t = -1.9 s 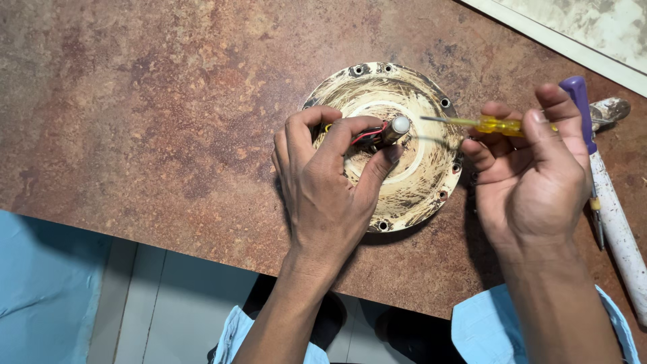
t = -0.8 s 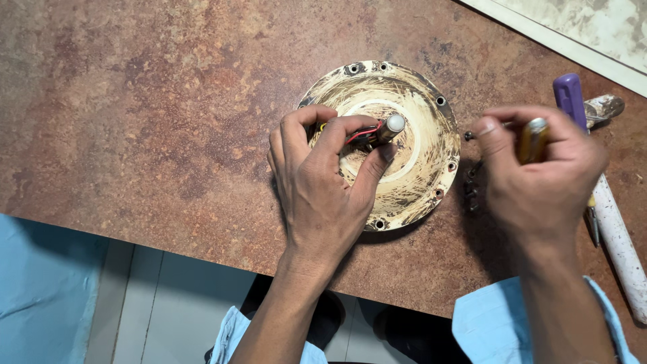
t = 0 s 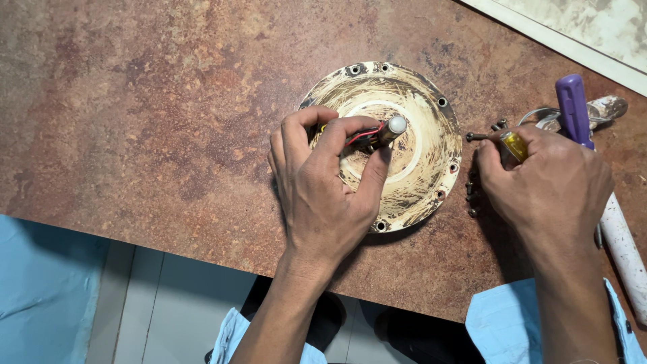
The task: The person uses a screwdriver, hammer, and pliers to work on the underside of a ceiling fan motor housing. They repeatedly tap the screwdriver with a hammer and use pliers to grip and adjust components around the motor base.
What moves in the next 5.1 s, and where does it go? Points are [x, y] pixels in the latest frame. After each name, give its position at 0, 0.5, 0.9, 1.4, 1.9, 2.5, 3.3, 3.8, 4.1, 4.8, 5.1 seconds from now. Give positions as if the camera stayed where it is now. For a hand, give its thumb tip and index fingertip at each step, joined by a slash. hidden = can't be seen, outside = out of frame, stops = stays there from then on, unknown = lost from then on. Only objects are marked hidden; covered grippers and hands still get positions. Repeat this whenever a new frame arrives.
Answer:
yellow tester screwdriver: [514, 147] [516, 151] [511, 156] [495, 148] [495, 131] [501, 131] [547, 135] [544, 104] [512, 118] [459, 104] [443, 95]
round cream fan motor housing: [379, 148] [379, 148] [379, 148] [379, 148] [379, 148] [379, 148] [379, 148] [376, 150] [376, 149] [333, 133] [321, 124]
left hand: [384, 155]/[367, 132] [371, 152]/[364, 131] [372, 154]/[356, 134] [370, 155]/[356, 134] [369, 153]/[360, 131] [342, 130]/[333, 134] [352, 147]/[312, 110] [341, 158]/[293, 111] [327, 148]/[270, 114] [291, 139]/[202, 118] [292, 137]/[196, 115]
right hand: [497, 147]/[514, 164] [496, 129]/[484, 139] [598, 123]/[537, 157] [587, 122]/[527, 151] [580, 121]/[527, 138] [583, 123]/[531, 139] [637, 150]/[577, 154] [562, 112]/[552, 103] [511, 115]/[512, 109] [457, 125]/[456, 101] [434, 118]/[434, 93]

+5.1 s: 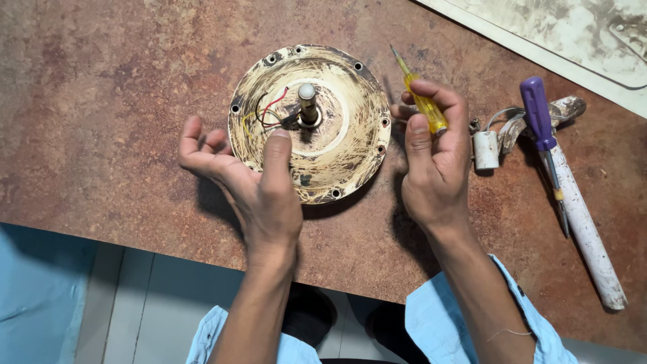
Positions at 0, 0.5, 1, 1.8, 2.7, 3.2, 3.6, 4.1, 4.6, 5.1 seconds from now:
yellow tester screwdriver: [421, 95] [424, 155] [398, 132] [387, 124] [392, 132] [393, 130] [395, 127] [397, 132] [434, 169] [428, 167]
purple-handled screwdriver: [548, 154] [548, 154] [548, 154] [551, 143] [467, 128] [473, 143] stops
white-handled claw hammer: [570, 197] [570, 197] [570, 197] [570, 197] [570, 197] [570, 197] [585, 176] outside [522, 213] [515, 173]
left hand: [282, 136]/[190, 118] [413, 164]/[401, 114] [392, 152]/[378, 130] [392, 154]/[371, 132] [392, 152]/[374, 127] [392, 158]/[374, 134] [395, 159]/[375, 133] [397, 165]/[382, 143] [408, 163]/[418, 143] [417, 171]/[407, 130]
right hand: [413, 116]/[412, 93] [466, 143]/[445, 147] [490, 117]/[472, 135] [537, 159]/[566, 145] [462, 133]/[477, 125] [574, 141]/[590, 126] [558, 170]/[580, 160] [638, 132]/[566, 139] [508, 149]/[458, 149] [498, 151]/[461, 141]

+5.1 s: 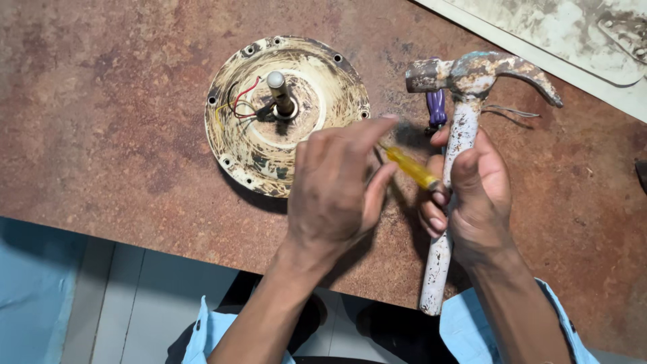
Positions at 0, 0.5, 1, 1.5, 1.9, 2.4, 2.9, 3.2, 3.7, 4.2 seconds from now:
yellow tester screwdriver: [404, 164] [380, 161] [405, 183] [410, 175] [410, 173] [427, 164] [428, 193] [417, 181] [430, 166] [426, 165]
white-handled claw hammer: [452, 167] [449, 155] [497, 147] [493, 141] [466, 141] [454, 139] [486, 130] [479, 129] [480, 129] hidden
left hand: [394, 168]/[383, 126] [381, 179]/[400, 160] [432, 216]/[432, 198] [433, 211]/[445, 182] [436, 200]/[445, 178] [419, 147]/[424, 128] [414, 183]/[420, 163] [406, 162]/[411, 144] [413, 165]/[410, 147] [407, 168]/[410, 146]
right hand: [472, 150]/[440, 139] [435, 150]/[436, 137] [496, 128]/[469, 126] [499, 122]/[471, 123] [486, 129]/[461, 128] [467, 133]/[445, 126] [461, 137]/[445, 126] [455, 141]/[441, 127] [455, 144]/[437, 133] [526, 174]/[477, 147]

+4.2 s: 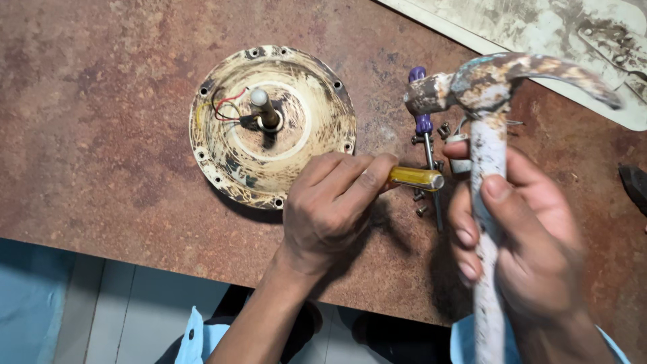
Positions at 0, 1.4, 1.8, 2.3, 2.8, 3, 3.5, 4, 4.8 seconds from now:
yellow tester screwdriver: [404, 176] [386, 154] stops
white-handled claw hammer: [488, 202] [494, 255] [504, 253] [500, 250] [491, 256] [486, 253] [503, 250] [506, 250] [499, 249]
left hand: [387, 179]/[388, 158] [373, 159]/[377, 136] [373, 159]/[378, 137] [376, 160]/[378, 136] [375, 159]/[376, 134] [374, 163]/[377, 137] [371, 160]/[377, 133] [368, 159]/[379, 145] [366, 156]/[376, 148]
right hand: [497, 182]/[452, 157] [489, 286]/[467, 225] [501, 282]/[468, 224] [497, 280]/[472, 222] [493, 283]/[469, 219] [477, 280]/[449, 223] [514, 279]/[482, 211] [514, 284]/[471, 219] [505, 277]/[463, 222]

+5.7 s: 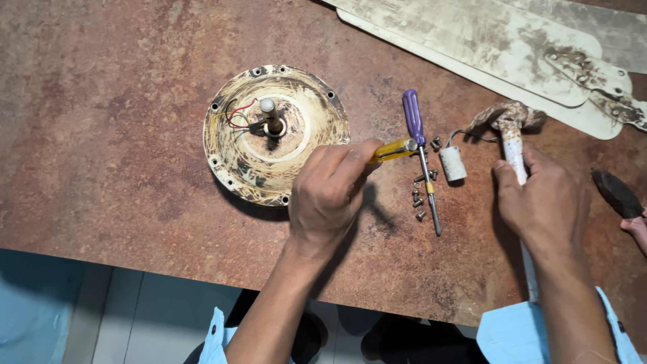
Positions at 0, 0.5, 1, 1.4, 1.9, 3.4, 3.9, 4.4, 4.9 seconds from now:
yellow tester screwdriver: [386, 153] [388, 151] [389, 158] [377, 160] [379, 156] [377, 155] [396, 145] [382, 161] [405, 151]
white-handled claw hammer: [519, 180] [528, 169] [533, 185] stops
left hand: [379, 159]/[381, 141] [377, 161]/[380, 138] [376, 162]/[376, 141] [287, 133]/[267, 126] [287, 126]/[253, 109] [287, 124]/[270, 117] [289, 122]/[271, 114] [286, 123]/[269, 116] [276, 130]/[254, 126]
right hand: [502, 172]/[522, 157] [513, 166]/[536, 144] [421, 160]/[405, 132] [389, 161]/[390, 148] [394, 146]/[395, 147] [390, 147]/[401, 146] [429, 121]/[421, 131] [402, 144]/[400, 145] [429, 148]/[438, 140]

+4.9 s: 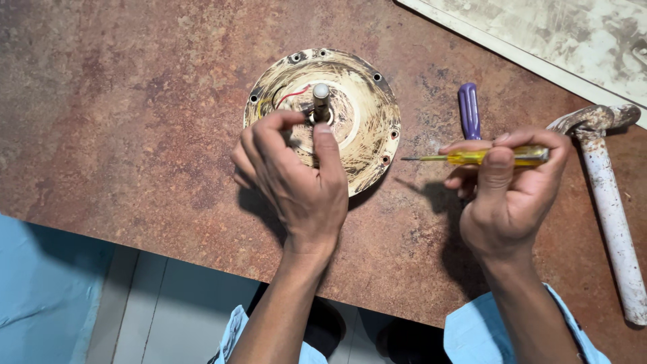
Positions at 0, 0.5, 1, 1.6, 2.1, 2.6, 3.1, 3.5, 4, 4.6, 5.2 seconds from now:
yellow tester screwdriver: [469, 158] [463, 158] [453, 160] [423, 156] [423, 152] [430, 157] [438, 153] [439, 151] [438, 153] stops
pink-handled pliers: outside outside outside outside outside outside hidden [597, 263] [549, 274] [551, 286] [541, 278]
left hand: [324, 126]/[300, 120] [412, 165]/[411, 136] [433, 164]/[430, 135] [409, 157]/[415, 141] [405, 154]/[413, 140] [413, 158]/[416, 142] [415, 160]/[415, 143] [414, 156]/[415, 143] [412, 159]/[414, 145] stops
right hand: [502, 157]/[510, 147] [479, 167]/[489, 152] [457, 169]/[474, 156] [589, 180]/[597, 167] outside outside [504, 255]/[475, 187] [535, 274]/[471, 195] [520, 311]/[505, 218] [484, 280]/[550, 196] [486, 283]/[542, 200]

